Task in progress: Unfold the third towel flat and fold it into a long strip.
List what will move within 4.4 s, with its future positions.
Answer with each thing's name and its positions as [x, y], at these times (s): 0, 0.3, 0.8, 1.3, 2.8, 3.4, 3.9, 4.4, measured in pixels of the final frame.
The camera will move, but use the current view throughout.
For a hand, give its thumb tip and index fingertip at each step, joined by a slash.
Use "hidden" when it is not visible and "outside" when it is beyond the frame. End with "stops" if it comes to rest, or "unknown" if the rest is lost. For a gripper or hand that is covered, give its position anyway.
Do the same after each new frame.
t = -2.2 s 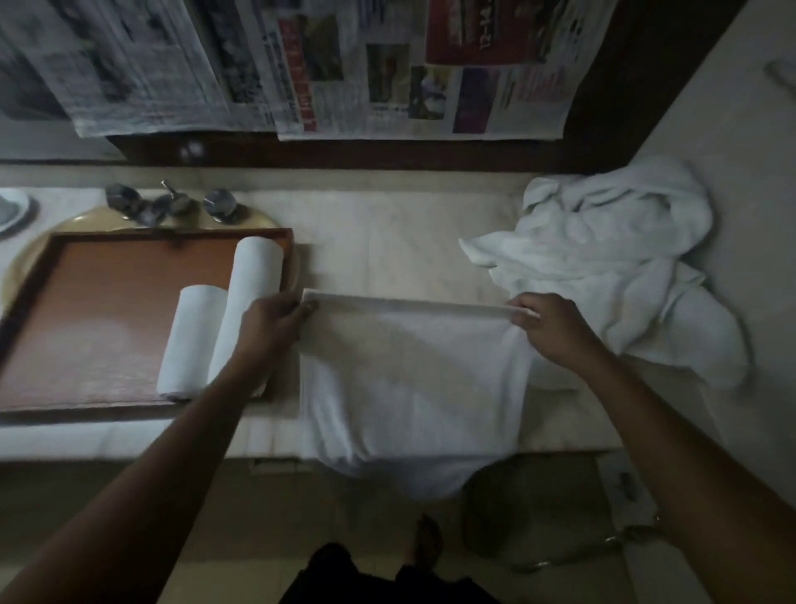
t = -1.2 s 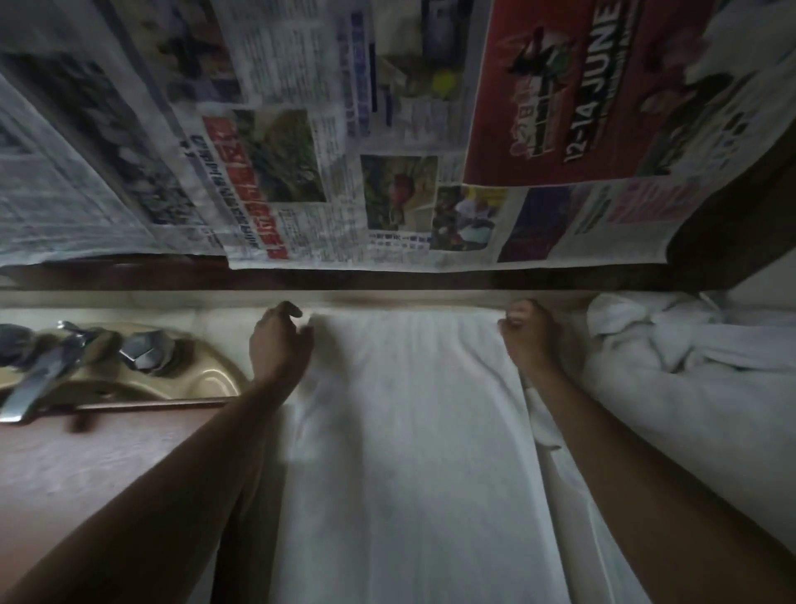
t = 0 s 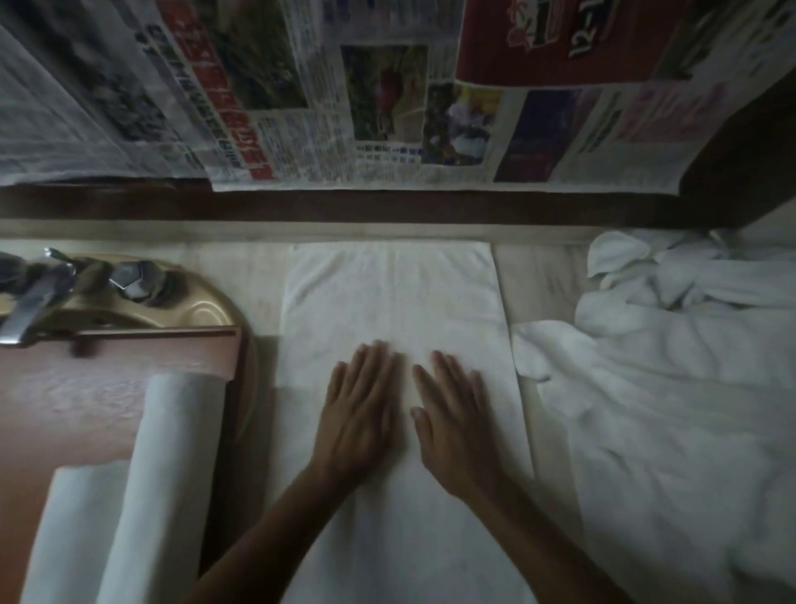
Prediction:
white hand towel: [400, 448] [400, 478] [402, 516] [396, 542] [395, 482] [417, 479] [401, 461] [363, 448]
left hand: [385, 399]/[387, 354] [340, 431]/[329, 384] [361, 573]/[352, 511] outside/[295, 593] [532, 477]/[506, 450] [533, 460]/[534, 459] [372, 479]/[385, 482] [304, 462]/[304, 475]
right hand: [420, 405]/[424, 367] [488, 432]/[501, 393] [447, 562]/[453, 502] outside/[483, 568] [487, 284]/[496, 274] [518, 259]/[504, 252] [365, 239]/[363, 239] [338, 276]/[343, 279]

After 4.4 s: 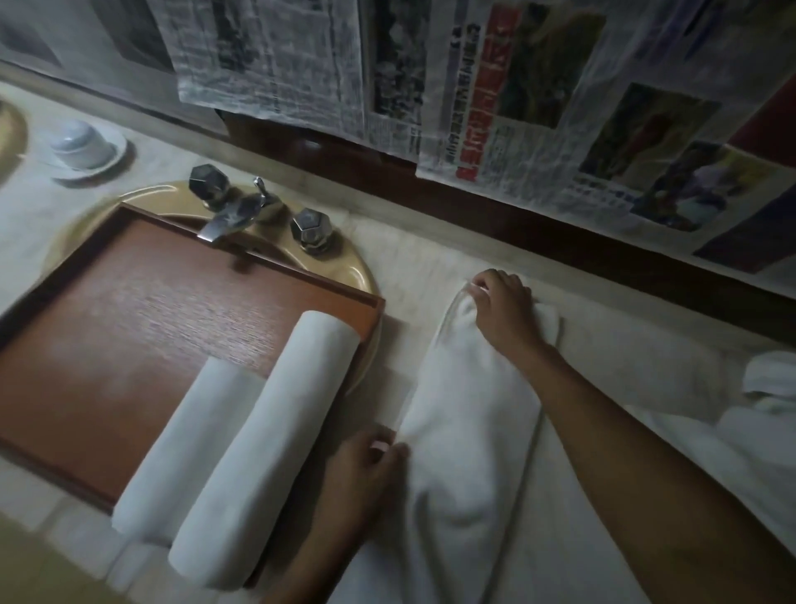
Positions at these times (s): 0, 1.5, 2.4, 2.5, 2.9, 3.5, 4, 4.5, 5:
white hand towel: [454, 461] [453, 476] [446, 493] [445, 498] [437, 497] [439, 536] [442, 530] [417, 587] [408, 573]
left hand: [404, 447]/[402, 460] [396, 467]/[388, 484] [386, 544]/[385, 566] [375, 535]/[367, 557] [345, 527]/[333, 552] outside [303, 597]/outside outside outside
right hand: [475, 289]/[478, 294] [466, 350]/[463, 319] [448, 399]/[440, 364] [448, 399]/[440, 364] [445, 400]/[443, 367] [426, 473]/[407, 438] [417, 489]/[403, 451] [371, 585]/[352, 556] [373, 596]/[349, 560]

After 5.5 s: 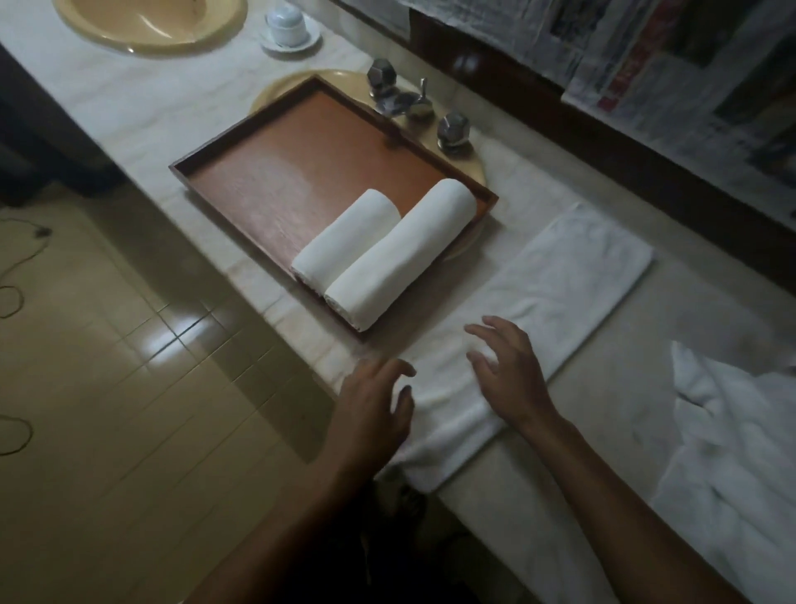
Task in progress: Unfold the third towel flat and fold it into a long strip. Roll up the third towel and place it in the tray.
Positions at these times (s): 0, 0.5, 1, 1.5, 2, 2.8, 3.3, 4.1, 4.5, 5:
white hand towel: [498, 355] [512, 337] [515, 327] [528, 326] [534, 323] [543, 321] [541, 316] [536, 326] [532, 337] [527, 357]
left hand: [410, 390]/[416, 374] [497, 367]/[515, 331] [495, 369]/[512, 334] [502, 391]/[524, 354] [509, 385]/[529, 354] [499, 408]/[523, 372] [500, 402]/[527, 367] [424, 421]/[452, 378] [401, 445]/[417, 445] [386, 430]/[402, 438]
right hand: [473, 355]/[469, 331] [536, 287]/[540, 262] [537, 261]/[551, 242] [560, 256]/[566, 232] [568, 245]/[577, 223] [539, 281]/[540, 255] [565, 315]/[577, 295] [454, 455]/[488, 430] [438, 500]/[457, 461] [463, 515]/[461, 511]

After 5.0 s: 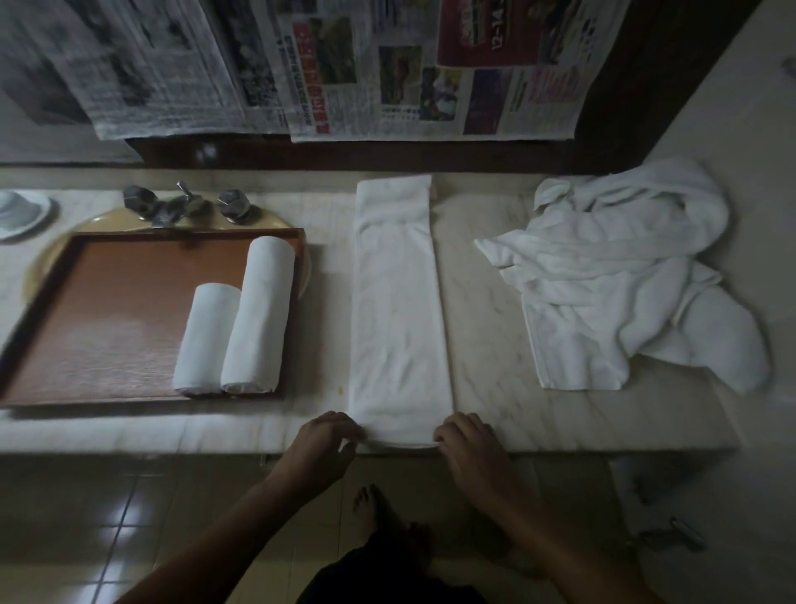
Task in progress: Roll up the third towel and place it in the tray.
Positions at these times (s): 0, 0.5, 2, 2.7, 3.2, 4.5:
left hand: [350, 443]/[365, 437] [357, 427]/[360, 419] [362, 411]/[367, 409] [354, 444]/[376, 421] [361, 412]/[359, 399] [364, 432]/[380, 415]
right hand: [443, 447]/[438, 446] [434, 428]/[442, 415] [436, 409]/[424, 400] [437, 424]/[421, 412] [444, 408]/[438, 403] [440, 424]/[419, 407]

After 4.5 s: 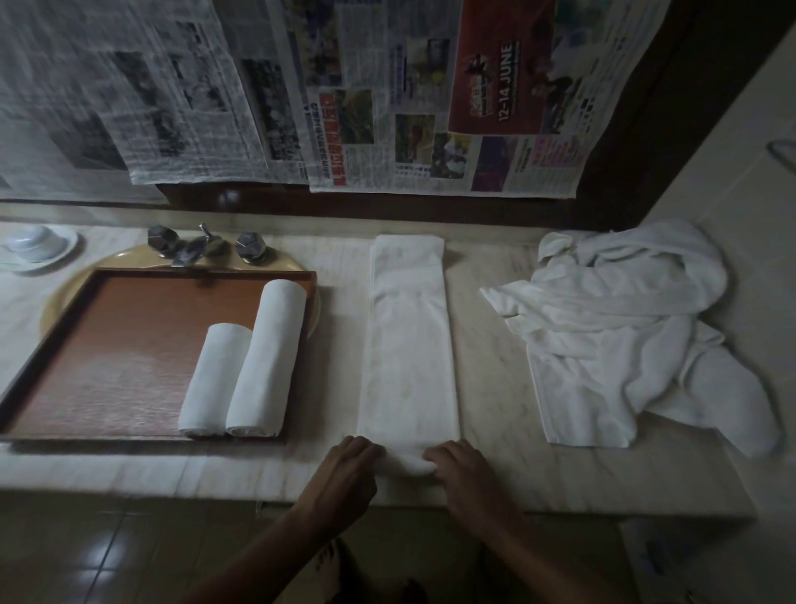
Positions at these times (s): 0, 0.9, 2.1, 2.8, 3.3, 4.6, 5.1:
white hand towel: [409, 357] [412, 359] [413, 366] [412, 361] [411, 355] [414, 370] [412, 383]
left hand: [366, 482]/[382, 464] [372, 439]/[363, 452] [379, 478]/[386, 453] [377, 444]/[369, 440] [361, 476]/[388, 423] [379, 493]/[398, 432] [375, 496]/[382, 451]
right hand: [444, 477]/[422, 458] [435, 478]/[417, 455] [437, 473]/[431, 457] [440, 492]/[427, 447] [449, 486]/[428, 430] [424, 488]/[417, 433] [441, 490]/[418, 443]

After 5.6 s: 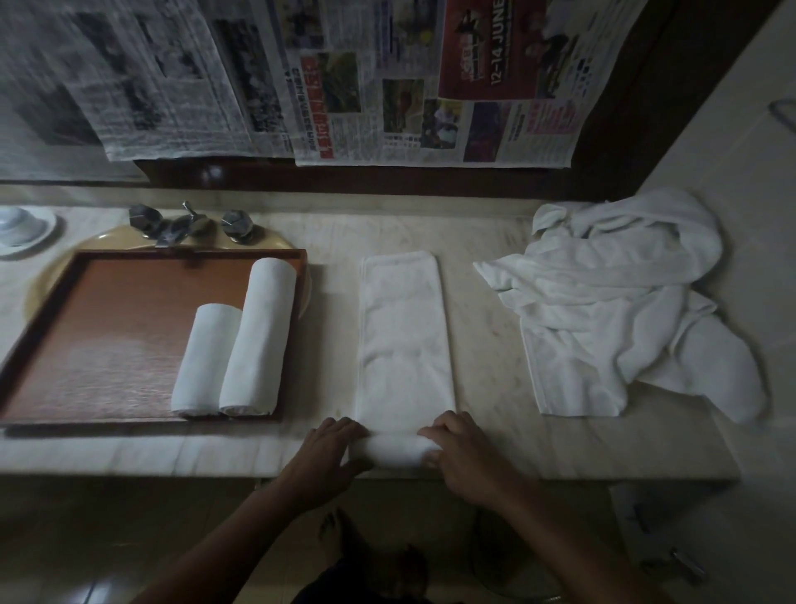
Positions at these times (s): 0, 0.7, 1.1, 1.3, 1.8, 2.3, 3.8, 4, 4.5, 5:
white hand towel: [403, 367] [404, 357] [404, 353] [404, 369] [404, 375] [405, 367] [407, 393] [409, 390] [408, 379] [407, 375]
left hand: [374, 459]/[372, 436] [384, 451]/[375, 409] [362, 441]/[381, 396] [365, 460]/[376, 409] [367, 451]/[366, 422] [369, 417]/[354, 414] [383, 450]/[369, 420] [383, 436]/[370, 418] [384, 402]/[365, 397] [380, 424]/[388, 374]
right hand: [428, 450]/[419, 428] [427, 473]/[409, 411] [423, 443]/[409, 389] [428, 454]/[415, 414] [423, 434]/[424, 422] [421, 454]/[414, 414] [433, 440]/[432, 417] [434, 425]/[431, 407] [415, 458]/[403, 395] [420, 431]/[407, 371]

